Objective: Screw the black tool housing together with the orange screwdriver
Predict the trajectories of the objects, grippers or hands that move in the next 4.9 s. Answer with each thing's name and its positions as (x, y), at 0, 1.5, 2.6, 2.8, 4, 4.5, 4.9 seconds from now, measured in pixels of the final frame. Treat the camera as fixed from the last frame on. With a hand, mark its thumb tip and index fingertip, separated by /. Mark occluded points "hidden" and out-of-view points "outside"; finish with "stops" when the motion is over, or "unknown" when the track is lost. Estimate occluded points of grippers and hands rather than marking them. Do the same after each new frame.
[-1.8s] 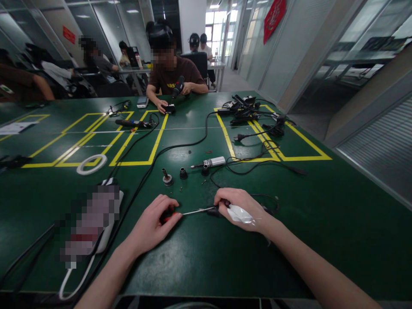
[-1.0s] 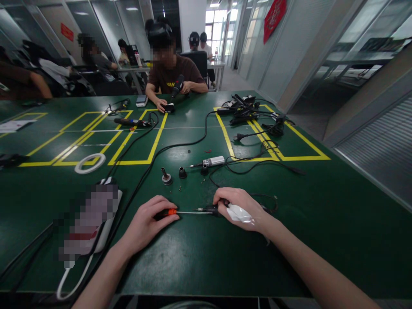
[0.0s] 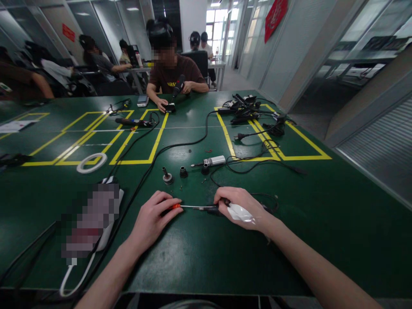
left hand: (181, 209)/(183, 204) (180, 207)/(182, 203) (175, 201)/(170, 203) (172, 200)/(169, 203) (172, 202)/(170, 199) (172, 200)/(170, 205) (171, 205)/(170, 202)

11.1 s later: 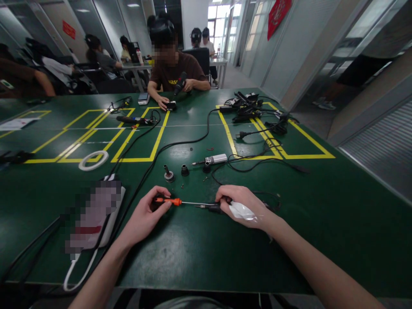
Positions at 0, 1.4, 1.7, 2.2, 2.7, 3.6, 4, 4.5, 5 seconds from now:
right hand: (222, 202)/(218, 206) (221, 203)/(218, 206) (221, 203)/(218, 206) (221, 203)/(218, 205) (220, 202)/(217, 206) (241, 172)/(240, 176) (242, 170)/(242, 173) (243, 169)/(244, 171) (241, 170)/(241, 174)

